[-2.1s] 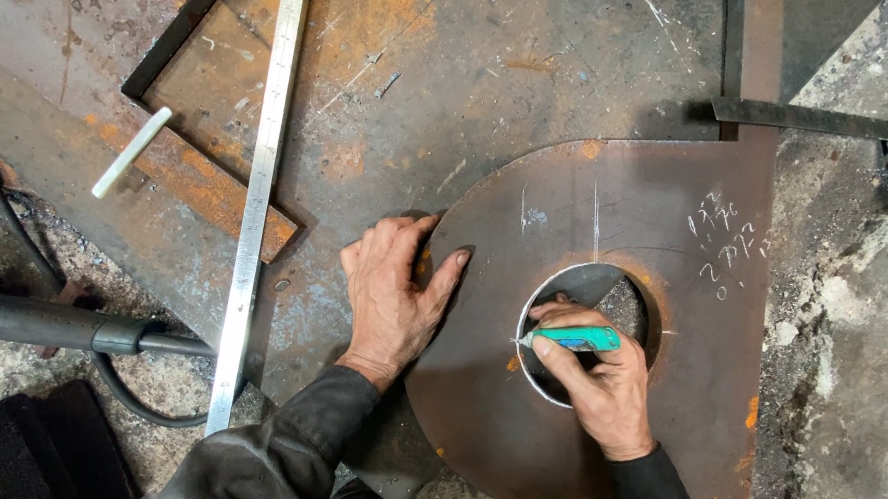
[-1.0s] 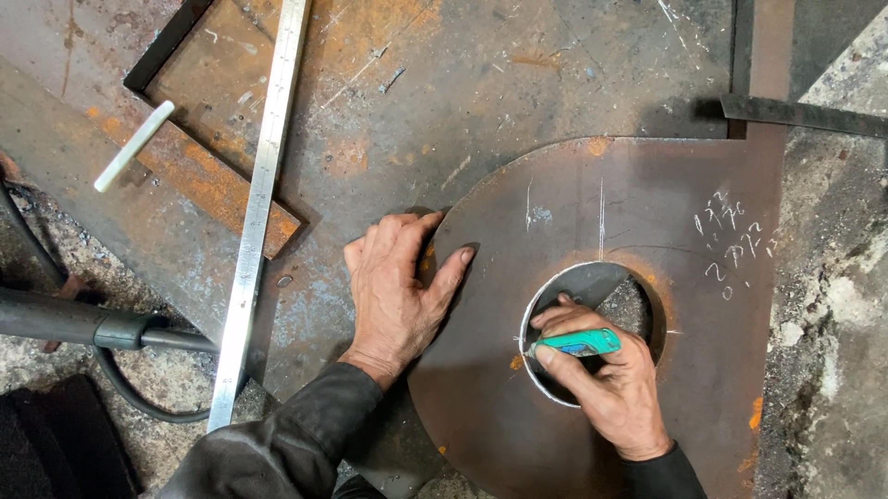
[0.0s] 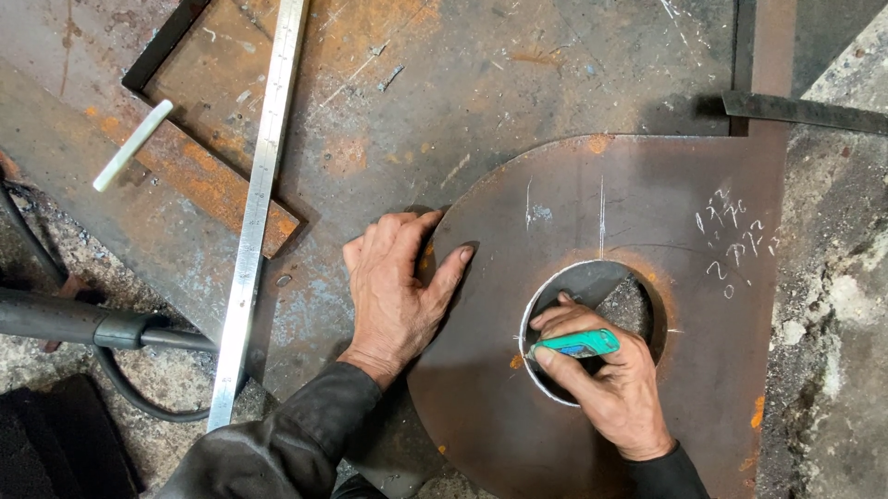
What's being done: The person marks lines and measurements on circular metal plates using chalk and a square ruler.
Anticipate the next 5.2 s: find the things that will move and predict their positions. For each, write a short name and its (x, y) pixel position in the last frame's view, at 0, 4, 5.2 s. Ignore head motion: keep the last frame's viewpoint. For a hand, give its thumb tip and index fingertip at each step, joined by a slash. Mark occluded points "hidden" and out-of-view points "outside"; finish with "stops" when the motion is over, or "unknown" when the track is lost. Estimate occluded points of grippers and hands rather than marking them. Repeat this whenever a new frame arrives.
green marker pen: (577, 344) outside outside
small steel try square ruler: (809, 112) (809, 112) (845, 127)
right hand: (540, 357)/(541, 348) outside outside

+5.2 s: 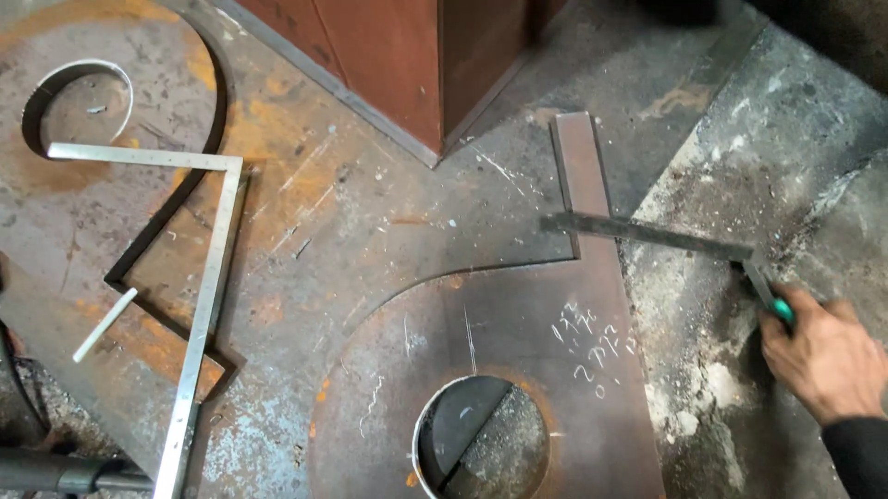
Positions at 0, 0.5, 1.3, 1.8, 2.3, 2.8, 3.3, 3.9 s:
green marker pen: (781, 310) (677, 349) (469, 427) (466, 433) (465, 434) (466, 432) (469, 430) (541, 437)
small steel try square ruler: (687, 241) (533, 337) (312, 476) (298, 484) (295, 478) (290, 478) (288, 476) (232, 446)
right hand: (770, 321)/(781, 289) outside/(612, 485) (464, 459)/(464, 427) (482, 447)/(463, 429) (480, 443)/(464, 427) (476, 441)/(463, 422) (480, 439)/(463, 420) (520, 469)/(523, 438)

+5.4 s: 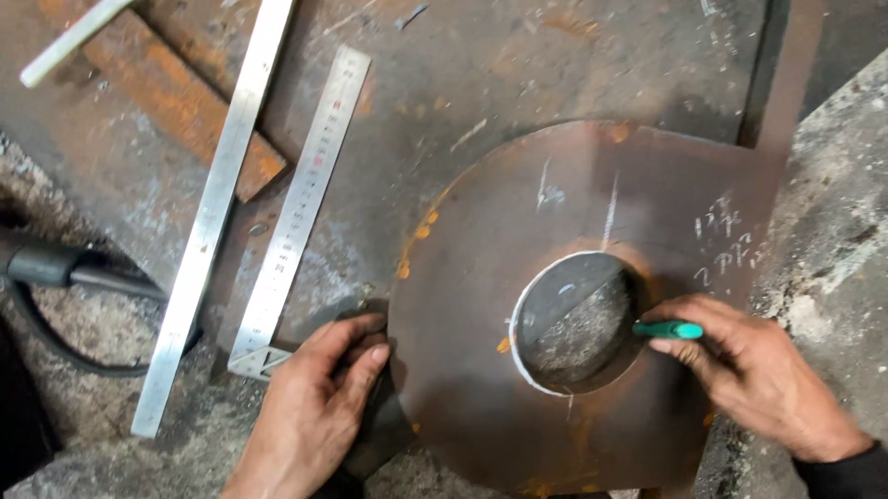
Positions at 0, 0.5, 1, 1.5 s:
green marker pen: (669, 330) (641, 313) (628, 312) (629, 309)
left hand: (385, 350)/(377, 322) (378, 366)/(382, 328) stops
right hand: (659, 350)/(651, 324) (641, 339)/(625, 314) (637, 340)/(619, 314) (647, 337)/(622, 313)

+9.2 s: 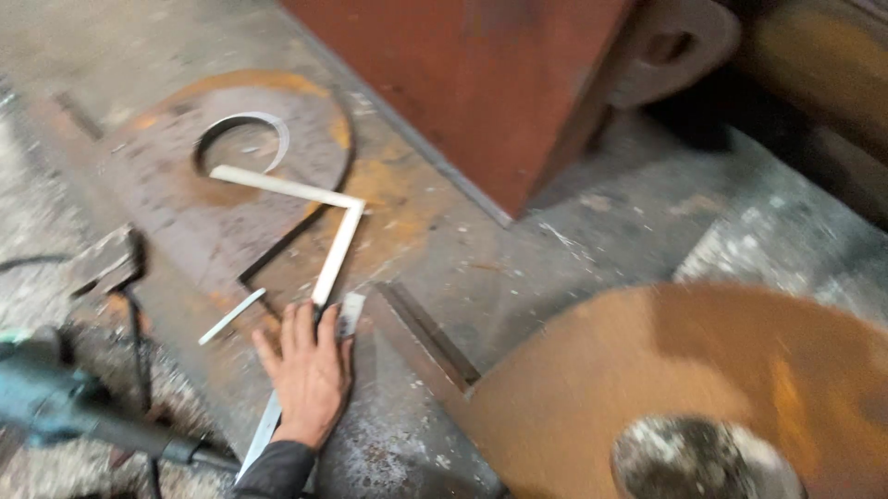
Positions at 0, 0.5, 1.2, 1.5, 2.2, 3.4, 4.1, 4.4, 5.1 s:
green marker pen: hidden hidden outside outside outside (641, 492) outside outside (678, 457)
left hand: (354, 337)/(339, 304) (374, 337)/(360, 307) (466, 363)/(462, 350) (465, 366)/(457, 353) (462, 330)/(438, 335) (422, 335)/(403, 338) (449, 325)/(436, 331) (450, 323)/(436, 330) (456, 319)/(441, 327)

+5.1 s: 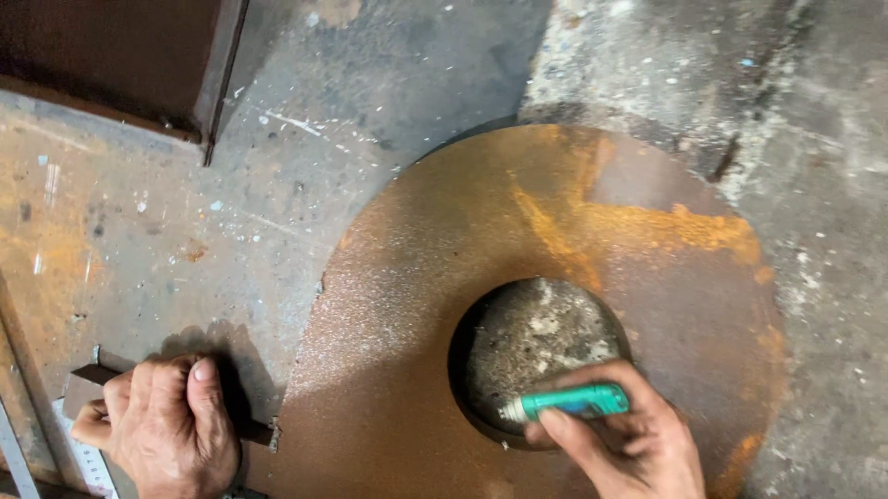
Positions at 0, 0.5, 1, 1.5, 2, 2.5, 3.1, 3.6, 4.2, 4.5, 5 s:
green marker pen: (566, 403) (490, 363) (474, 359) (474, 370) (474, 370) (478, 374) (561, 383) (729, 473) (724, 462) (720, 464) outside
left hand: (206, 369)/(200, 385) (207, 373)/(198, 392) (208, 386)/(199, 401) (208, 389)/(199, 404) (209, 390)/(202, 406) (211, 389)/(202, 406) (216, 383)/(208, 400) (231, 378)/(219, 399) (233, 375)/(223, 395) stops
right hand: (550, 421)/(556, 404) (473, 375)/(484, 348) (458, 385)/(463, 357) (456, 396)/(460, 363) (455, 398)/(460, 366) (458, 401)/(463, 370) (537, 424)/(535, 385) (693, 464)/(730, 450) (692, 461)/(731, 443) (684, 464)/(720, 446) (642, 496)/(671, 483)

